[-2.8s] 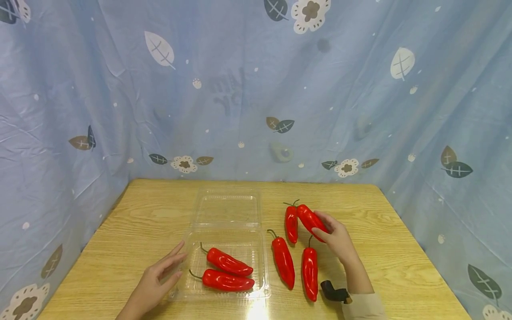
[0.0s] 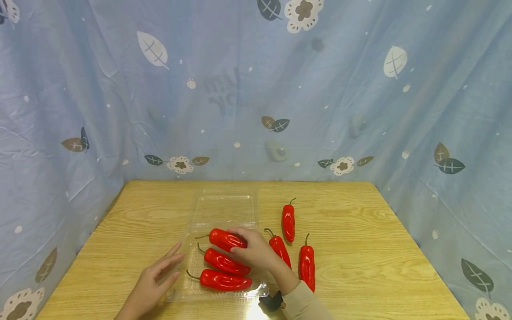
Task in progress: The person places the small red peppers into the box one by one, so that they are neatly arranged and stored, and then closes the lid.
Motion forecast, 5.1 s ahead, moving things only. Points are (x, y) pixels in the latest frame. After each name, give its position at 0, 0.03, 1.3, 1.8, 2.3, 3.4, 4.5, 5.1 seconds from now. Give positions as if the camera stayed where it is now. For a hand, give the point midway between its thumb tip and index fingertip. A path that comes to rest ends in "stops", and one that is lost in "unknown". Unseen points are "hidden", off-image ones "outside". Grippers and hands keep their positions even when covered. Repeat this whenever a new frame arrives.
right hand: (228, 242) (228, 242) (229, 248) (229, 246) (233, 235) (279, 234) (307, 250) (306, 256)

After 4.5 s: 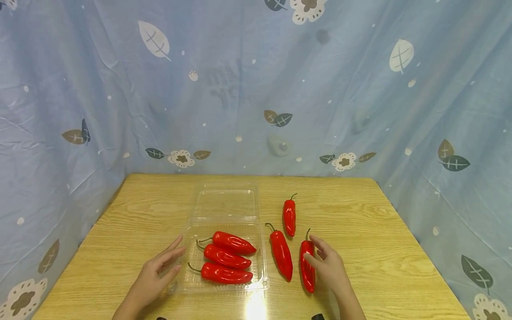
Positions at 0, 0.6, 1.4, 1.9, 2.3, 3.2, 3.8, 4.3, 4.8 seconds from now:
small red pepper: (307, 266) (310, 264) (312, 265) (314, 262) (314, 261) (301, 244) (279, 235) (253, 239) (239, 246)
right hand: (308, 246) (307, 251) (313, 253) (315, 252) (312, 250) (298, 236) (275, 227) (248, 233) (232, 244)

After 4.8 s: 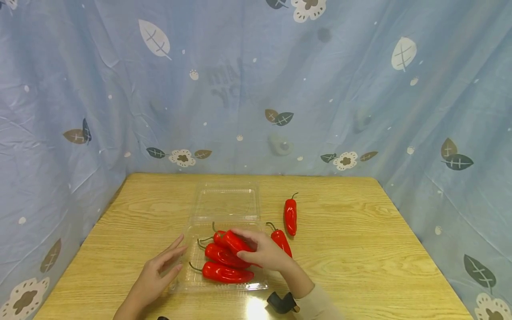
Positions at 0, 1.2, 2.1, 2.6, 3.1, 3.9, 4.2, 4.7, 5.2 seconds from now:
small red pepper: (240, 246) (227, 267) (227, 269) stops
right hand: (233, 243) (219, 266) (218, 262) (231, 249) (258, 238) (288, 241) (289, 243) (286, 247) (284, 248)

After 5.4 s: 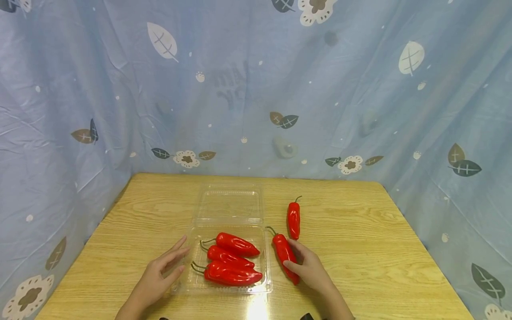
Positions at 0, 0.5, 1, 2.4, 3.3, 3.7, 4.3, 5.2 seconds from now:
small red pepper: (286, 257) (286, 256) (287, 254) (281, 244) (253, 243) (244, 244) (236, 249) (234, 254)
right hand: (286, 252) (285, 252) (288, 249) (283, 240) (253, 241) (242, 243) (234, 248) (233, 253)

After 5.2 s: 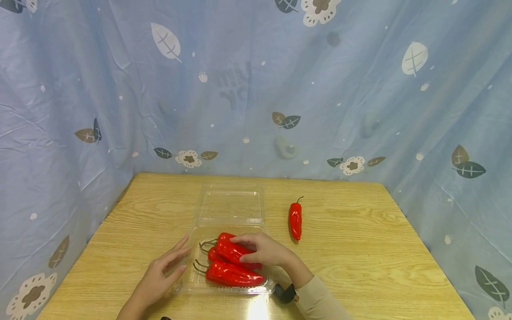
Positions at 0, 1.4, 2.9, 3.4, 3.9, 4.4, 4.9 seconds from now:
right hand: (235, 253) (238, 242) (293, 212) (298, 214) (298, 216) stops

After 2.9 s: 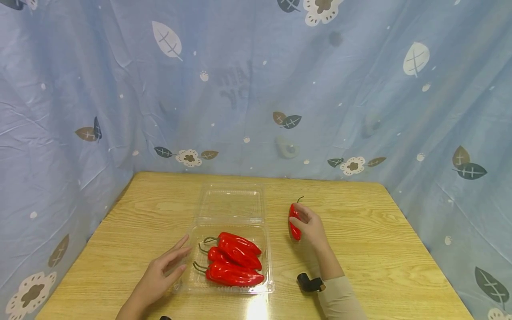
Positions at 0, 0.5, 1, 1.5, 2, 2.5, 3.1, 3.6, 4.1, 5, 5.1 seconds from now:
small red pepper: (294, 221) (295, 221) (295, 221) (296, 220) (295, 219) (294, 218) (287, 214) (279, 215) (265, 219) (246, 229) (244, 230)
right hand: (293, 212) (298, 214) (298, 216) (297, 217) (297, 218) (295, 217) (289, 214) (280, 215) (265, 221) (245, 231) (244, 232)

